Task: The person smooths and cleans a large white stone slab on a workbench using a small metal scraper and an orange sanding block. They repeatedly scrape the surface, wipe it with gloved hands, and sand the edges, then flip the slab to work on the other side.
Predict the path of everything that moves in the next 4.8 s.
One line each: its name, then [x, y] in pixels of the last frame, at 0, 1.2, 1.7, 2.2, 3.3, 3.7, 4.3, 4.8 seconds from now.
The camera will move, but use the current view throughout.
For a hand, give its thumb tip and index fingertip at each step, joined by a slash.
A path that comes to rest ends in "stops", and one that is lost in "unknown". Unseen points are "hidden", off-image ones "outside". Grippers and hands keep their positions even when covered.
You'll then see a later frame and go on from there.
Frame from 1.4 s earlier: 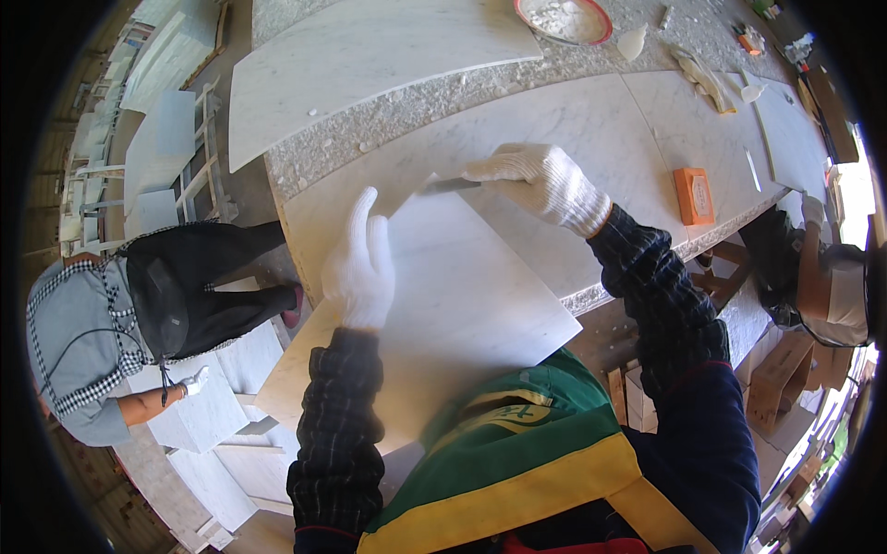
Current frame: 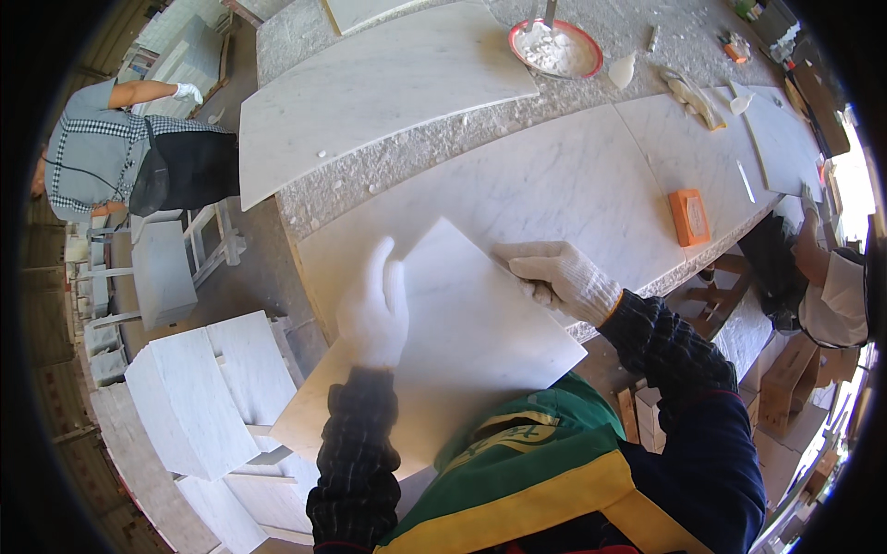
small metal scraper: hidden [514, 193] [512, 163] [422, 243] [435, 243] [437, 244] [423, 247] [433, 245]
left hand: [397, 266]/[387, 242] [399, 273]/[389, 251] [404, 275]/[393, 260] [373, 271]/[359, 242] [382, 271]/[370, 244] stops
right hand: [517, 264]/[497, 254] [527, 217]/[517, 186] [535, 181]/[510, 148] [432, 212]/[418, 225] [443, 207]/[430, 220] [447, 206]/[433, 223] [434, 206]/[420, 220] [444, 211]/[427, 225]

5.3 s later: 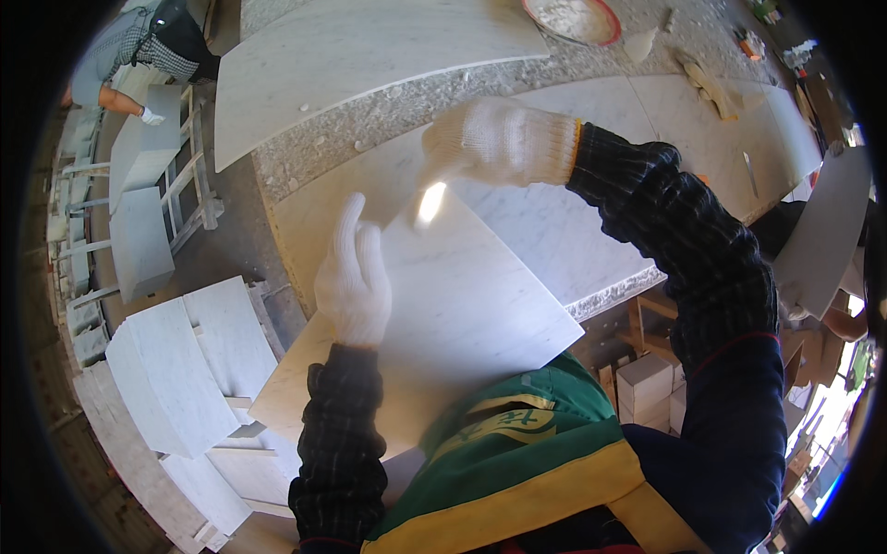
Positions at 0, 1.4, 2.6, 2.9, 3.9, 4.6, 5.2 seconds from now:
small metal scraper: [430, 204] [515, 136] hidden hidden hidden hidden hidden
orange sanding block: [707, 193] [707, 193] [707, 193] [707, 193] [694, 193] [486, 216] [482, 214]
left hand: [368, 231]/[357, 200] [376, 232]/[358, 202] [391, 230]/[387, 232] [393, 228]/[387, 225] [392, 229]/[386, 231] [397, 229]/[392, 233] [400, 229]/[391, 237]
right hand: [447, 166]/[423, 182] [543, 145]/[532, 128] [607, 38]/[603, 31] [643, 138]/[651, 121] [683, 194]/[695, 161] [473, 184]/[473, 158] [470, 178]/[468, 152]

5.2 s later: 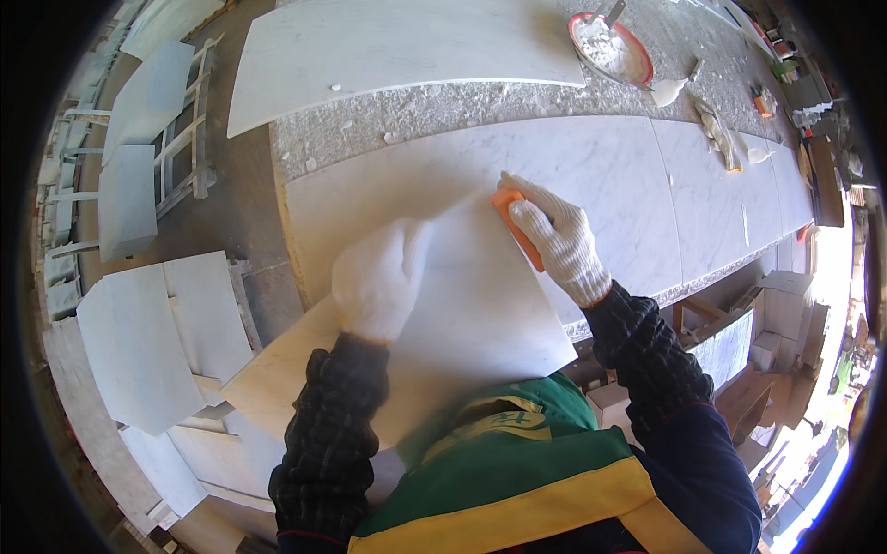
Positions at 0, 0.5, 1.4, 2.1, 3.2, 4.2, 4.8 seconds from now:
large white stone slab: [416, 332] [417, 323] [412, 331] [414, 332] [403, 315] [468, 301] [470, 305]
orange sanding block: [517, 229] [500, 205] [481, 179] [600, 171] stops
left hand: [421, 229]/[408, 236] [414, 228]/[405, 234] [397, 219]/[392, 204] [393, 220]/[388, 200] [169, 329]/[178, 317] [279, 164]/[253, 143] [295, 178]/[276, 156]
right hand: [500, 190]/[497, 165] [502, 184]/[493, 165] [459, 180]/[460, 171] [514, 226]/[514, 175] [599, 253]/[582, 232] [609, 329]/[618, 312] [622, 321]/[642, 303]

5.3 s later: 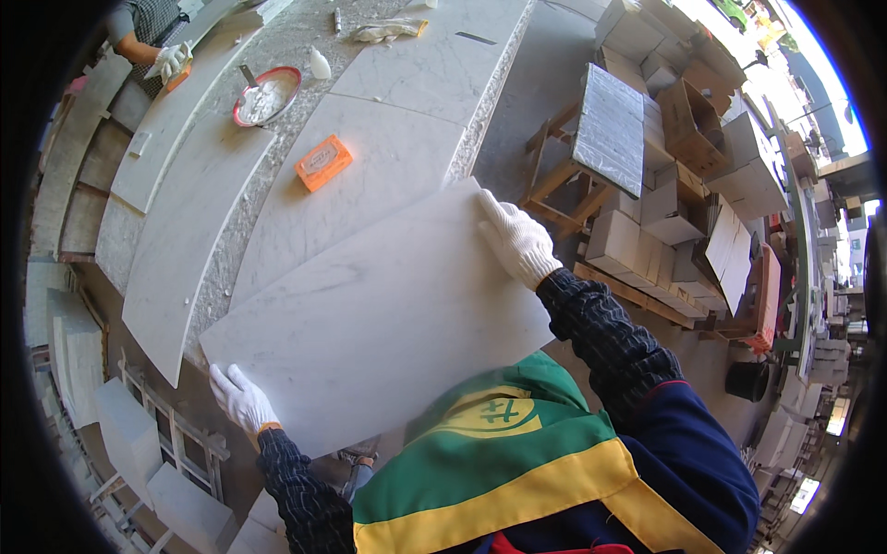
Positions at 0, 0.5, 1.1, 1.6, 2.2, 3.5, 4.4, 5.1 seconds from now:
left hand: [230, 368]/[212, 366] [289, 390]/[264, 378] [291, 397]/[267, 387] [294, 385]/[268, 375] [271, 462]/[268, 456] [346, 471]/[346, 474] [301, 466]/[302, 458] [280, 389]/[257, 376]
right hand: [483, 230]/[483, 194] [400, 327]/[374, 279] [486, 201]/[494, 165] [415, 400]/[381, 370] [590, 358]/[595, 348] [456, 408]/[449, 398] [448, 374]/[430, 345] [451, 236]/[449, 193]

